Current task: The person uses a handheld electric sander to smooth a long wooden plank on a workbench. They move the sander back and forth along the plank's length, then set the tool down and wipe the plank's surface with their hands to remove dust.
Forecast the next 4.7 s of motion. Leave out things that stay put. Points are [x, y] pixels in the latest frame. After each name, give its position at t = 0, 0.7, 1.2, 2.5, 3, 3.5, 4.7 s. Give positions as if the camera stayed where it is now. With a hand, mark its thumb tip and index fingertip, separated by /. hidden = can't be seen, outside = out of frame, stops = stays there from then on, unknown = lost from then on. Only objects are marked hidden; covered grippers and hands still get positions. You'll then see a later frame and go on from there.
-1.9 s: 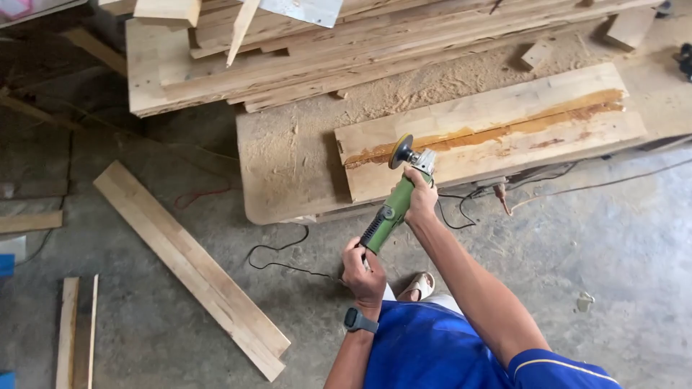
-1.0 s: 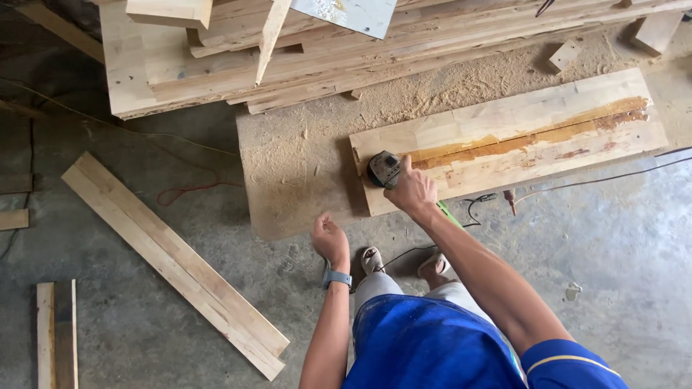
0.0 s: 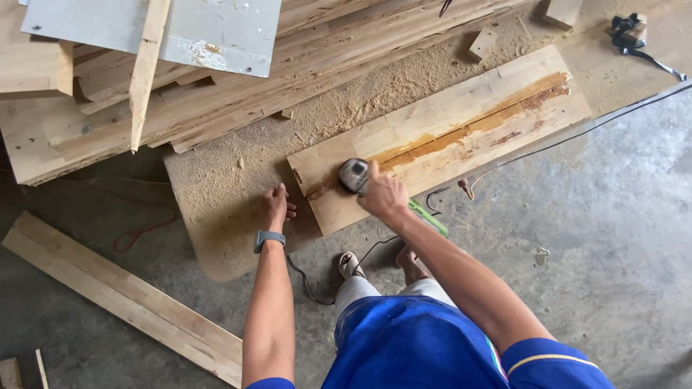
green handheld electric sander: [386, 193] [439, 180] [358, 204] [413, 189] [378, 194] [447, 165] [464, 181]
left hand: [282, 186]/[288, 196] [254, 221]/[250, 217] [234, 228]/[239, 223] [239, 224]/[238, 223] stops
right hand: [364, 197]/[371, 170] [415, 169]/[445, 151] [330, 213]/[351, 178] [386, 182]/[424, 149] [349, 200]/[365, 170] [427, 159]/[457, 130] [446, 166]/[483, 140]

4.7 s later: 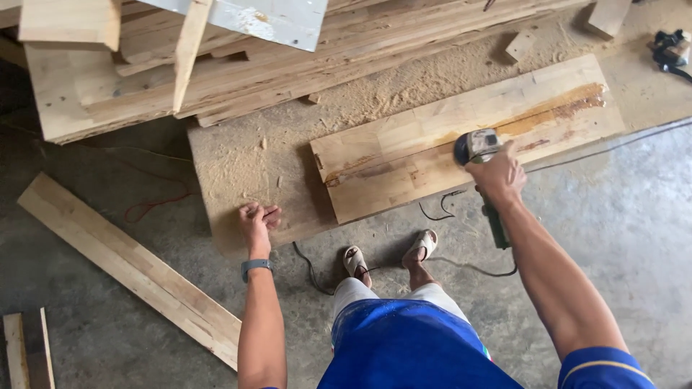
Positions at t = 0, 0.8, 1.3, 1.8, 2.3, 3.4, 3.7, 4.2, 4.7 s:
green handheld electric sander: [488, 184] [397, 176] [398, 177] [383, 191] [457, 165] [506, 158] [458, 176] [520, 164] [503, 159]
left hand: [258, 204]/[254, 203] [260, 206]/[258, 203] [259, 207]/[257, 204] [258, 209]/[255, 206] [295, 180]/[283, 173] [325, 170]/[309, 155] [325, 169]/[308, 154] [324, 171]/[308, 156] [346, 161]/[334, 141]
right hand: [471, 167]/[512, 144] [372, 183]/[394, 148] [373, 181]/[393, 145] [358, 193]/[371, 162] [433, 160]/[460, 137] [484, 148]/[520, 125] [429, 174]/[445, 150] [491, 155]/[525, 133] [475, 159]/[504, 127]

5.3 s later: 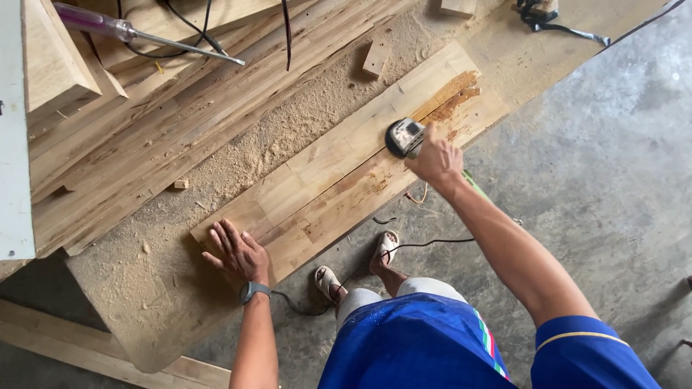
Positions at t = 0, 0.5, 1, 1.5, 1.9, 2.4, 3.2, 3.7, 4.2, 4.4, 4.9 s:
green handheld electric sander: [435, 161] [445, 162] [393, 206] [463, 151] [426, 163] [472, 126] [475, 124] [447, 142] [493, 102] [509, 105] [485, 140]
left hand: [245, 234]/[225, 221] [238, 236]/[219, 224] [221, 243]/[201, 239] [224, 240]/[203, 237] [260, 220]/[239, 208] stops
right hand: [404, 162]/[430, 128] [410, 163]/[448, 113] [362, 215]/[378, 180] [439, 150]/[468, 116] [394, 172]/[410, 141] [453, 124]/[470, 95] [447, 112]/[484, 82] [425, 147]/[437, 119] [470, 98]/[501, 71] [486, 86]/[522, 65] [457, 123]/[490, 105]

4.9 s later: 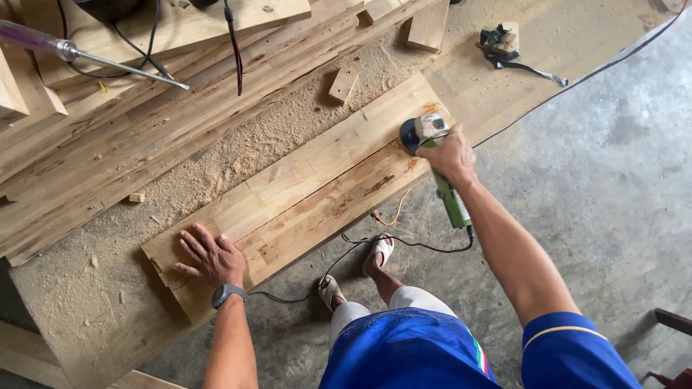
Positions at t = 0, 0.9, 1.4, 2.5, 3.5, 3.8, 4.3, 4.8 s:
green handheld electric sander: [441, 170] [470, 143] [444, 159] [447, 151] [438, 157] [462, 135] [463, 140] [442, 169]
right hand: [414, 152]/[447, 137] [447, 140]/[478, 116] [418, 143]/[451, 128] [427, 149]/[451, 124] [407, 149]/[438, 121] [440, 130]/[467, 102] [440, 126]/[477, 96] [418, 154]/[449, 134]

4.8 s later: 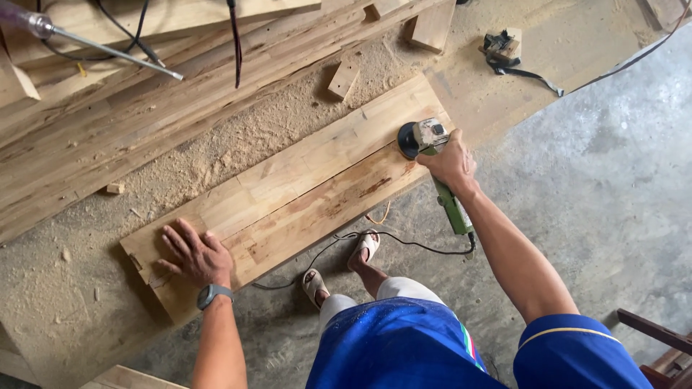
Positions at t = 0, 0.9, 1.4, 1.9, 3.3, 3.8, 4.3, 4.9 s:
green handheld electric sander: [440, 174] [453, 198] [421, 218] [323, 262] [283, 279] [346, 241] [363, 217] [458, 166]
left hand: [207, 233]/[178, 219] [206, 237]/[180, 221] [202, 234]/[184, 216] [133, 288]/[110, 285] [144, 298]/[133, 282] [156, 299]/[133, 286] [159, 270]/[134, 282] [169, 266]/[133, 285]
right hand: [417, 158]/[449, 138] [428, 187]/[463, 162] [394, 206]/[426, 186] [291, 272]/[315, 228] [251, 296]/[273, 249] [318, 236]/[353, 197] [344, 217]/[356, 182] [437, 147]/[471, 135]

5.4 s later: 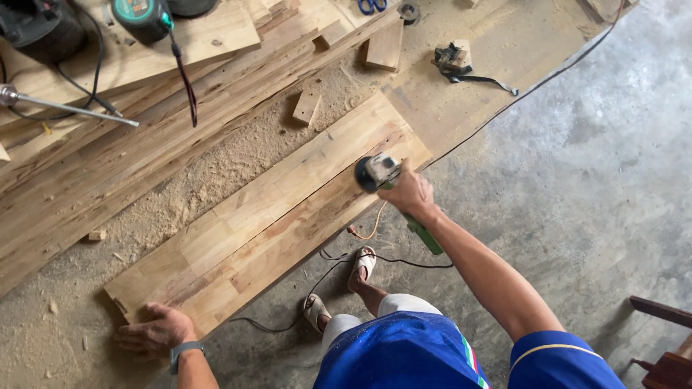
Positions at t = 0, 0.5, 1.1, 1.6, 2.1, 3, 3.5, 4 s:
green handheld electric sander: [402, 200] [425, 171] [391, 190] [429, 158] [420, 166] [364, 196] [383, 190] [232, 295]
left hand: [149, 307]/[115, 334] [149, 308]/[118, 333] [149, 309]/[117, 332] [148, 307]/[116, 331] [149, 307]/[116, 331] [178, 299]/[148, 293] [181, 301]/[154, 293] outside
right hand: [380, 195]/[401, 166] [402, 158]/[430, 141] [369, 189]/[387, 158] [402, 147]/[433, 126] [398, 152]/[439, 116] [338, 210]/[358, 164] [356, 182]/[384, 170] [196, 308]/[224, 253]

